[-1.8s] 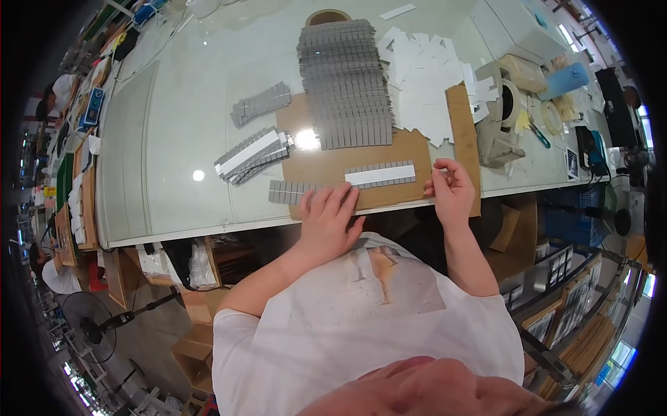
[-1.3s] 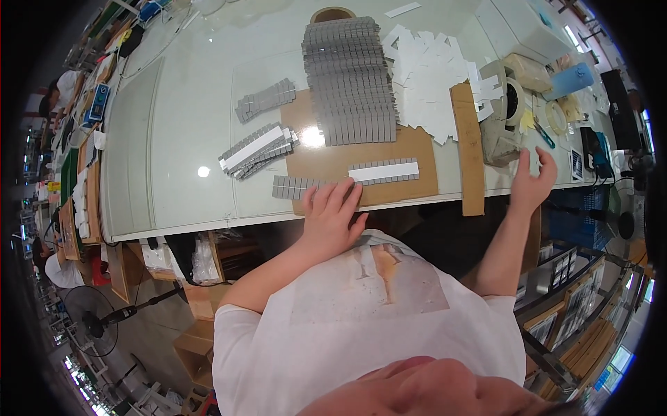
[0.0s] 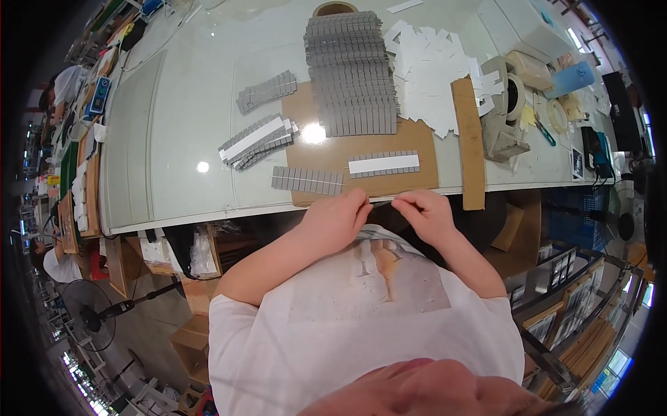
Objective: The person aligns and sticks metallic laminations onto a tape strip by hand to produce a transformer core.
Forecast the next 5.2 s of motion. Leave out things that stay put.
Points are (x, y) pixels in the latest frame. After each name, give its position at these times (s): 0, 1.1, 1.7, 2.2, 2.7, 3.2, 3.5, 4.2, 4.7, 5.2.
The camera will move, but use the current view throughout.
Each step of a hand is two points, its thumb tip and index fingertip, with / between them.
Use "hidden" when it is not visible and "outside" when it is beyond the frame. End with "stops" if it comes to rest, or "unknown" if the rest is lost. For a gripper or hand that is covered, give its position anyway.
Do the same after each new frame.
piece of clear tape: hidden hidden hidden hidden hidden hidden hidden (523, 128) (519, 145) (506, 169)
left hand: (368, 210)/(361, 207) (381, 172)/(367, 167) (342, 174)/(331, 168) (362, 216)/(362, 176) (362, 217)/(357, 182) unknown
right hand: (393, 207)/(394, 201) (410, 173)/(416, 157) (410, 187)/(417, 167) (404, 189)/(411, 167) (517, 133)/(515, 135) (524, 125)/(522, 126) (514, 115)/(515, 114) (533, 122)/(531, 121) (530, 145)/(535, 144) (514, 167)/(519, 164)

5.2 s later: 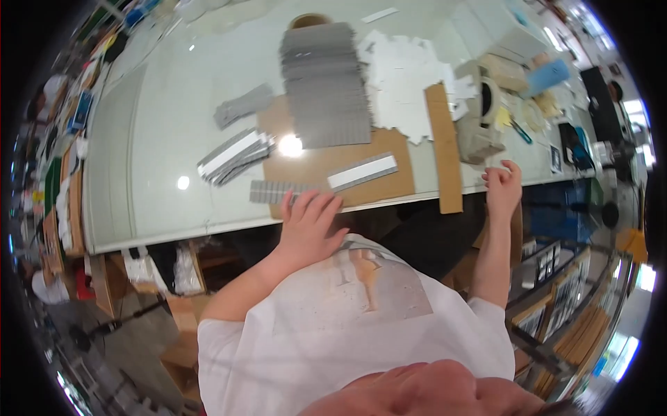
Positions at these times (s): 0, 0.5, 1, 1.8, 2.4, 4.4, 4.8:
gray lamination row with white strip: (363, 172) (363, 172) (363, 172) (359, 171) (368, 193) (229, 154) (229, 154)
left hand: (341, 230)/(337, 198) (343, 228)/(338, 194) (341, 228)/(341, 197) (340, 227)/(340, 198) (345, 232)/(352, 231) (256, 357)/(217, 350) (236, 374)/(189, 372)
right hand: (491, 167)/(495, 164) (375, 197)/(366, 186) (359, 199)/(344, 189) (348, 209)/(345, 185) (387, 205)/(388, 187) (390, 196)/(401, 175) (383, 202)/(394, 178)

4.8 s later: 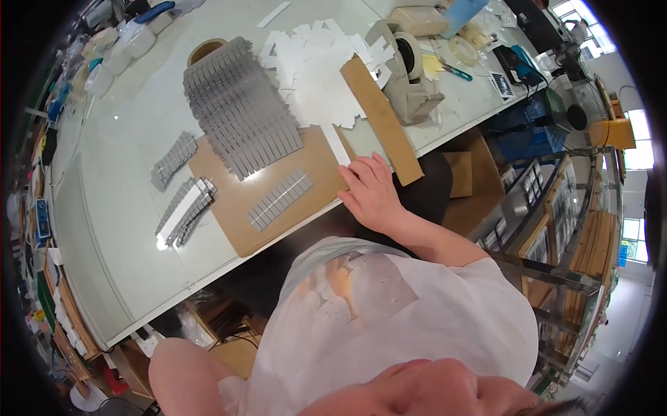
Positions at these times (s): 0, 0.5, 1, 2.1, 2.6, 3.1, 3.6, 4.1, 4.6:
white paper strip: (337, 147) (334, 159) (314, 247) (299, 229) stops
left hand: outside outside (246, 337)/(201, 332) (303, 232)/(284, 213) (305, 233)/(286, 214) (310, 233)/(289, 210) (301, 245)/(283, 226) (310, 232)/(289, 210) (309, 237)/(288, 214)
right hand: (343, 195)/(344, 168) (358, 191)/(357, 181) (335, 219)/(338, 214) (310, 227)/(311, 221) (313, 224)/(315, 219) (314, 221)/(317, 215) (323, 222)/(324, 216) (315, 223)/(315, 217) (313, 224)/(314, 219)

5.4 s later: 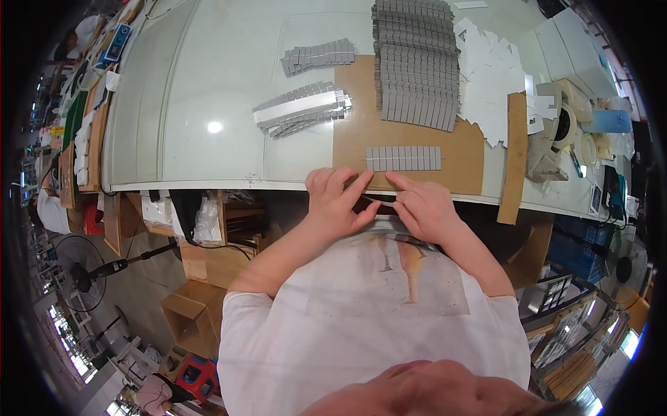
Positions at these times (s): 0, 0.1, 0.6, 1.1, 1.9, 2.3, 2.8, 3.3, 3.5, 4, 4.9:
white paper strip: (379, 202) (378, 200) (372, 201) hidden hidden hidden (425, 197) (395, 200) (398, 209) (397, 208) (402, 159)
left hand: (374, 203)/(371, 175) (373, 203)/(370, 175) (373, 202)/(370, 174) (413, 206)/(415, 174) (418, 209)/(426, 174) (418, 208)/(427, 173) (378, 201)/(378, 174) (386, 204)/(390, 178) (407, 207)/(408, 174) (407, 206)/(405, 174) (369, 197)/(372, 174)
right hand: (397, 206)/(403, 201) (392, 205)/(399, 200) (388, 206)/(395, 201) (432, 200)/(438, 198) (438, 196)/(443, 195) (437, 196)/(443, 193) (458, 181)/(459, 170) (428, 180)/(426, 176) (422, 185)/(417, 179) (421, 185)/(416, 177) (438, 157)/(438, 152)

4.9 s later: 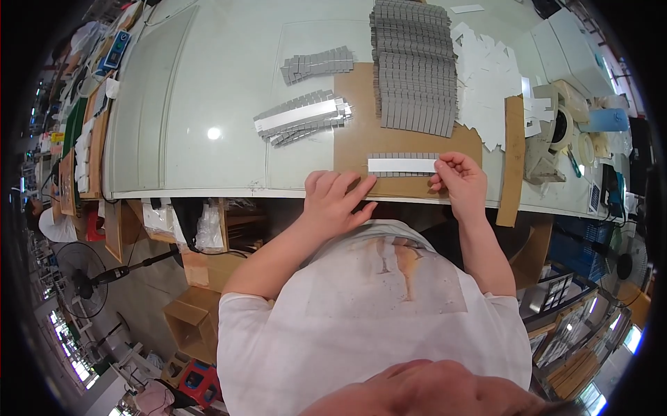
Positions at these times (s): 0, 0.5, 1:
right hand: (437, 163)/(437, 157) (435, 161)/(435, 156) (462, 173)/(464, 163)

